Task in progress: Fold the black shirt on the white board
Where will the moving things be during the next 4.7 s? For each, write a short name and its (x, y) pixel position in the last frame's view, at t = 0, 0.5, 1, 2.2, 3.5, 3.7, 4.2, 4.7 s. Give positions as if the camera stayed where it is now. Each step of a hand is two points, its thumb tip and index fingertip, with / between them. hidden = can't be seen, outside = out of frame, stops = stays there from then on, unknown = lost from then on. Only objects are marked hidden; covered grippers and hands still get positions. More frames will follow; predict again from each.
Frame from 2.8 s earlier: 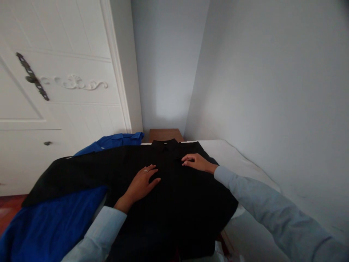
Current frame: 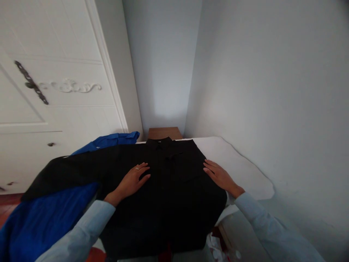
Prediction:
left hand: (150, 175)/(150, 168) (176, 157)/(169, 151) (168, 156)/(169, 152) (176, 163)/(176, 164) (176, 164)/(176, 159) (176, 164)/(176, 161) (176, 163)/(177, 156) (176, 163)/(174, 154)
right hand: (204, 169)/(201, 164) (204, 169)/(202, 165) (196, 154)/(190, 151) (183, 152)/(181, 149) (178, 151)/(177, 149) (178, 152)/(177, 152) (177, 148)/(175, 147) (186, 168)/(182, 158)

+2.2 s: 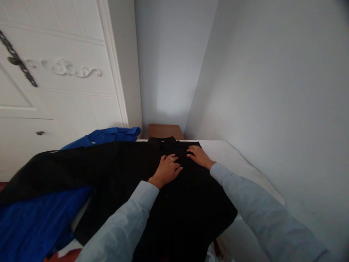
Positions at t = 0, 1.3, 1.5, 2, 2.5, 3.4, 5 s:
left hand: (182, 168)/(180, 168) (182, 169)/(181, 162) (181, 169)/(180, 165) (182, 168)/(182, 159) (181, 167)/(179, 157) (181, 169)/(174, 156) (16, 149)/(17, 152)
right hand: (188, 155)/(186, 151) (183, 153)/(181, 151) (182, 154)/(181, 154) (182, 149)/(180, 149) (193, 174)/(188, 162) (205, 180)/(203, 168) (210, 183)/(205, 177)

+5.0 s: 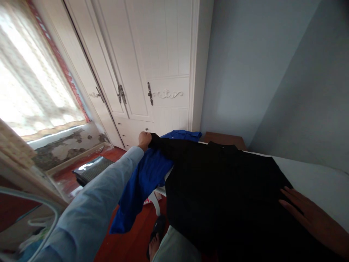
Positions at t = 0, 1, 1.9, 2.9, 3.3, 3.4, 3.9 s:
black shirt: (221, 193) (229, 194) (219, 188) (220, 193) stops
left hand: (152, 132)/(151, 134) (185, 172)/(186, 162) (175, 164)/(179, 160) (208, 188)/(204, 170) (209, 186)/(204, 173) (208, 185)/(204, 174) (208, 189)/(205, 173)
right hand: (287, 208)/(278, 200) (261, 180)/(259, 171) (190, 141)/(191, 140) (215, 163)/(213, 159) (219, 169)/(211, 161) (218, 174)/(210, 167) (222, 172)/(219, 170)

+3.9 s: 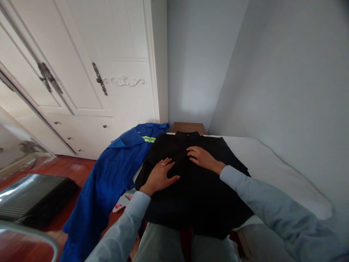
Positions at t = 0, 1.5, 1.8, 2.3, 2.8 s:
left hand: (179, 177)/(175, 163) (179, 177)/(175, 163) (180, 176)/(175, 163) (143, 201)/(146, 197) (159, 214)/(153, 211)
right hand: (189, 158)/(187, 157) (196, 164)/(184, 161) (218, 184)/(210, 177) unknown

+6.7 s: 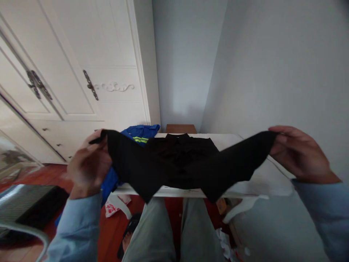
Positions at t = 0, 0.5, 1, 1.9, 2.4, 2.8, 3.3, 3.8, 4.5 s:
black shirt: (182, 164) (181, 154) (180, 155) (178, 155) (178, 156) (178, 157) (180, 160) stops
left hand: (97, 145)/(99, 134) (151, 131)/(150, 128) (153, 137)/(151, 132) (138, 159)/(135, 155) (137, 166)/(134, 157) (169, 147)/(169, 141) (174, 148)/(169, 140) (176, 148)/(169, 139) (160, 141)/(158, 136)
right hand: (272, 137)/(270, 129) (209, 131)/(210, 129) (206, 138)/(207, 131) (225, 160)/(225, 154) (224, 162)/(225, 158) (192, 143)/(191, 138) (175, 148)/(175, 141) (199, 144)/(199, 140) (198, 144)/(199, 140)

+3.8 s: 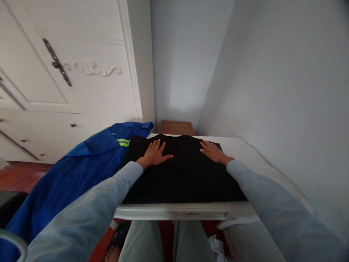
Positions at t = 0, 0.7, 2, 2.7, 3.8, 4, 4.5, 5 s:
left hand: (173, 156)/(164, 143) (153, 146)/(151, 138) (150, 140)/(149, 135) (149, 132)/(150, 131) (168, 146)/(163, 138) (168, 145)/(164, 138) (177, 160)/(173, 150) (178, 160)/(178, 150)
right hand: (200, 150)/(199, 143) (199, 150)/(199, 143) (198, 144)/(196, 137) (196, 137)/(193, 138) (192, 146)/(193, 140) (195, 148)/(196, 141) (193, 178)/(191, 164) (227, 173)/(229, 164)

